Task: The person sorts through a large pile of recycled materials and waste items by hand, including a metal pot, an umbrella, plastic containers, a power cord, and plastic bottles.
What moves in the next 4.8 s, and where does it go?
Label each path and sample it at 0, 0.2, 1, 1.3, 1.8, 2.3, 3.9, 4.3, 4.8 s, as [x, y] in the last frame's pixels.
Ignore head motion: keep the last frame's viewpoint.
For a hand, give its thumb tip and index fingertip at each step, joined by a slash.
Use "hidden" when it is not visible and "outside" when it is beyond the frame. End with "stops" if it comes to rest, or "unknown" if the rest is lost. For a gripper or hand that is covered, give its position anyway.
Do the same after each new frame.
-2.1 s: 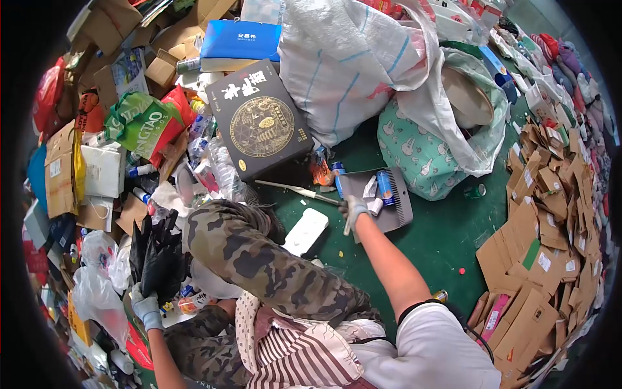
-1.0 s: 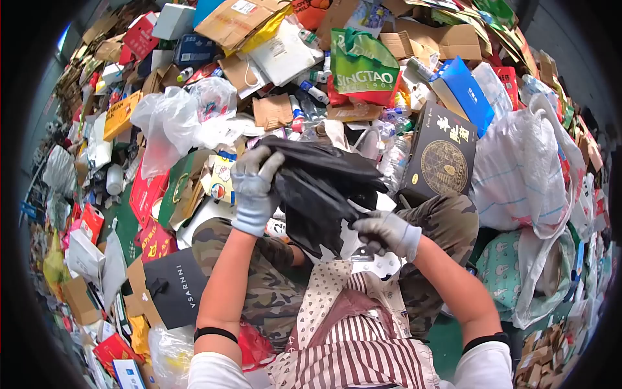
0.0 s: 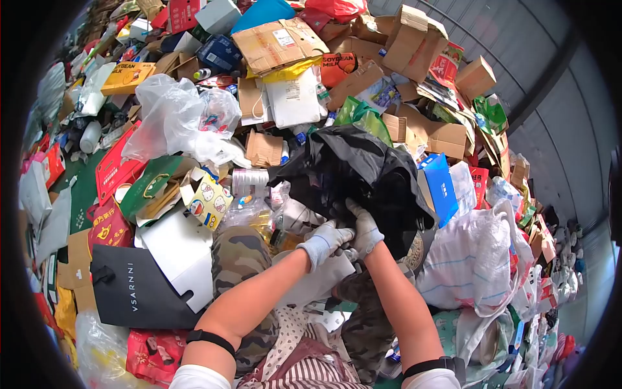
black umbrella with blue floral lining: [358, 183] [387, 174] [446, 163] [465, 142] [478, 127] [466, 144] [387, 205] [401, 219] [347, 246]
left hand: [357, 233]/[350, 233] [377, 251]/[367, 246] [386, 295]/[381, 294] [401, 310]/[387, 300] [405, 329]/[391, 319] [383, 302]/[375, 293] [357, 262]/[351, 248] [388, 305]/[396, 289] [419, 265]/[381, 194]
right hand: [352, 198]/[344, 201] [385, 180]/[379, 183] [446, 164]/[437, 171] [454, 161]/[445, 168] [463, 154]/[455, 160] [454, 165]/[444, 171] [465, 297]/[468, 285] [432, 266]/[424, 249] [365, 271]/[377, 241]

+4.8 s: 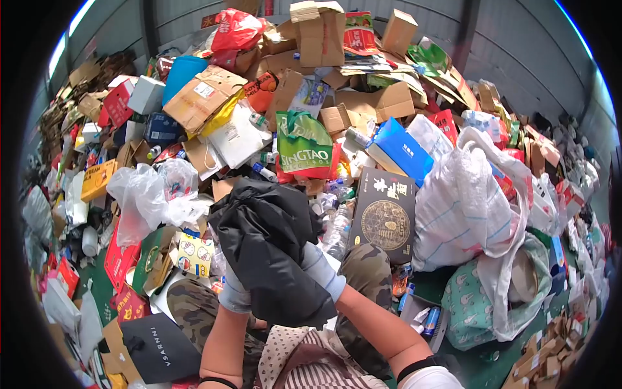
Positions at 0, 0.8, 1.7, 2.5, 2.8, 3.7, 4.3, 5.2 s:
black umbrella with blue floral lining: [270, 248] [465, 252] [528, 271] stops
round clear plastic bowl: [283, 293] [283, 293] [283, 293] [267, 297] [268, 269] hidden hidden hidden
clear plastic tub: [301, 251] [301, 251] [301, 251] [311, 255] [312, 240] [305, 218] stops
notched white foam pieces: hidden hidden [337, 256] [321, 285] [315, 275] [235, 205] stops
white plastic jug with red label: hidden hidden hidden hidden hidden [236, 237] [242, 279] [242, 279]
left hand: [273, 245]/[232, 198] [372, 212]/[371, 196] [266, 245]/[265, 245] [283, 310]/[276, 310] [284, 292]/[285, 292] [185, 213]/[193, 218] [233, 205]/[231, 200] [311, 240]/[310, 231]
right hand: [274, 265]/[278, 234] [473, 275]/[468, 265] [388, 320]/[391, 310] [387, 283]/[399, 276] [384, 288]/[393, 282] [372, 267]/[374, 260] [362, 312]/[363, 307] [316, 293]/[315, 285]

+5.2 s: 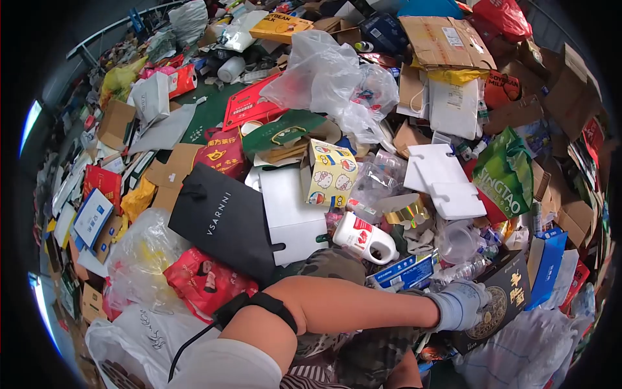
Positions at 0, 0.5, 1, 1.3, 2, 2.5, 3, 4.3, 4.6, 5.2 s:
blue toothpaste carton: [403, 274] [412, 274] [451, 358] outside [408, 201] [403, 203] [409, 205] [445, 221] [440, 217] [396, 345]
yellow cartoon-printed box: [329, 174] [329, 174] [329, 174] [329, 174] [330, 172] [374, 194] [362, 189] [422, 208] [417, 192] outside
green paper gift bag: [287, 136] [287, 136] [287, 136] [287, 136] [287, 136] [287, 136] [287, 136] [289, 135] [312, 117] [415, 224]
left hand: [477, 315]/[480, 300] [476, 338]/[479, 327] [374, 172]/[375, 167] [270, 185]/[262, 180] [327, 181]/[314, 181] [355, 246]/[352, 235] [332, 233]/[329, 206] [270, 145]/[267, 139] [279, 114]/[283, 106] [375, 225]/[394, 206]
right hand: [400, 314]/[406, 306] [403, 318]/[409, 309] [388, 386]/[393, 378] outside [415, 221]/[413, 222] [400, 223]/[410, 209] [404, 229]/[402, 219] [449, 229]/[446, 230] [453, 226]/[444, 226] [409, 359]/[397, 359]

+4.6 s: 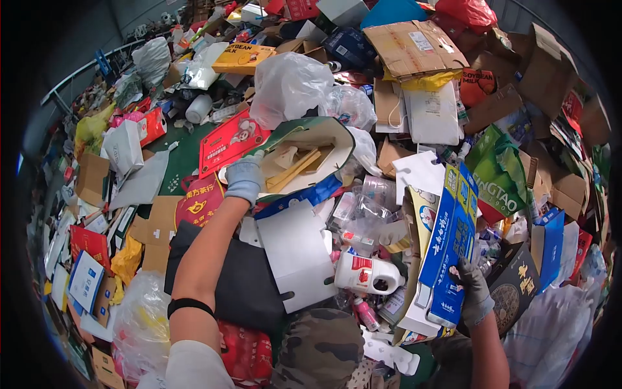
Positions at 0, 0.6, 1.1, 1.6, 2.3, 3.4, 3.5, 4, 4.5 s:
blue toothpaste carton: [447, 248] outside outside [425, 366] hidden hidden hidden hidden hidden
yellow cartoon-printed box: [420, 229] outside outside outside [401, 376] hidden hidden hidden hidden
green paper gift bag: [292, 158] [430, 277] [427, 350] [442, 354] [432, 345] [428, 350] [427, 350] [422, 354] [405, 345]
left hand: [256, 165]/[259, 154] [392, 294]/[409, 272] [389, 375]/[398, 364] [395, 388]/[400, 374] [385, 380]/[384, 358] outside/[379, 382] outside/[378, 387] outside/[371, 387] [371, 370]/[363, 350]
right hand: [464, 260]/[454, 260] outside outside [433, 363]/[439, 357] [408, 346]/[424, 332] [395, 370]/[421, 350] [391, 375]/[410, 355] [376, 364]/[384, 357] [396, 379]/[399, 366]

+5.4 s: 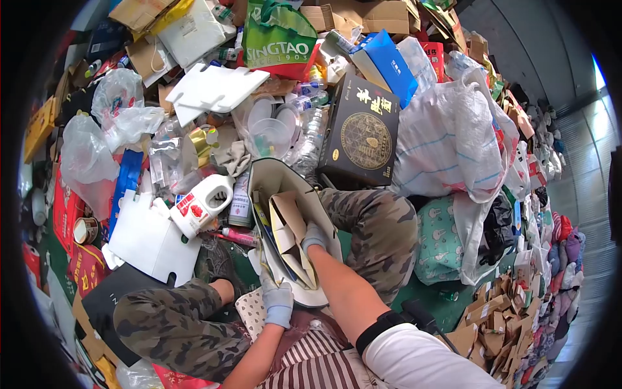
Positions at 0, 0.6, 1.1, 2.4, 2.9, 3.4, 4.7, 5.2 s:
green paper gift bag: [290, 229] [280, 238] [293, 235] [213, 199] [213, 199] [213, 199] hidden [305, 241]
large white foam sheet: [154, 239] [154, 239] [154, 239] [137, 196] [157, 194] [101, 187] [276, 266] [360, 227]
small gold angular tray: hidden [316, 257] [493, 253] hidden hidden hidden [492, 257] [492, 257]
left hand: [279, 283]/[259, 265] [279, 280]/[256, 264] [273, 282]/[252, 256] [130, 210]/[121, 208] [141, 205]/[129, 206] [86, 216]/[78, 207] [279, 267]/[264, 252] [274, 262]/[273, 260]
right hand: [305, 228]/[309, 223] [326, 263]/[331, 258] [473, 257]/[470, 259] [213, 163]/[215, 168] [188, 180]/[191, 187] [189, 189]/[199, 155] [308, 313]/[304, 286] [380, 269]/[390, 246]

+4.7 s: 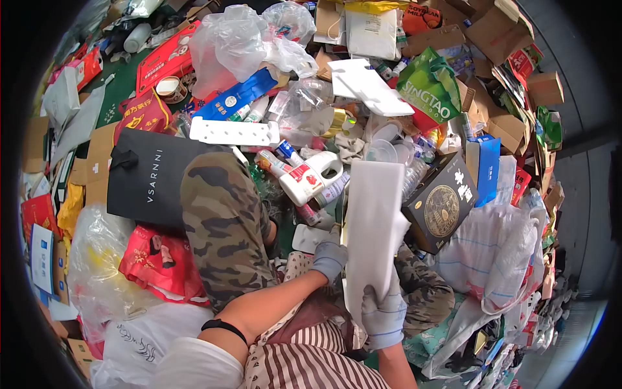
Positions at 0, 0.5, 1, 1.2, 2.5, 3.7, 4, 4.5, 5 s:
green paper gift bag: hidden [376, 243] [372, 237] [373, 237] [369, 236] [360, 225] [352, 227] [357, 230] [373, 230]
large white foam sheet: [374, 238] [434, 253] [437, 266] [423, 273] [390, 241] [382, 241] stops
shiny gold cardboard piece: [336, 122] [336, 122] [336, 122] [336, 122] [336, 122] [336, 122] [329, 123] [393, 191] [362, 249]
left hand: [343, 247]/[338, 229] [350, 239]/[349, 238] [365, 269]/[380, 267] [362, 261]/[365, 257] [358, 295]/[357, 292] [351, 284]/[350, 284] [354, 279]/[352, 280] [355, 280]/[355, 281] [361, 291]/[361, 289]
right hand: [372, 286]/[389, 262] [428, 289]/[444, 277] [421, 302]/[438, 294] [413, 308]/[430, 301] [377, 244]/[381, 238] [375, 225]/[381, 220] [333, 125]/[333, 99] [397, 226]/[396, 210] [335, 264]/[337, 259]

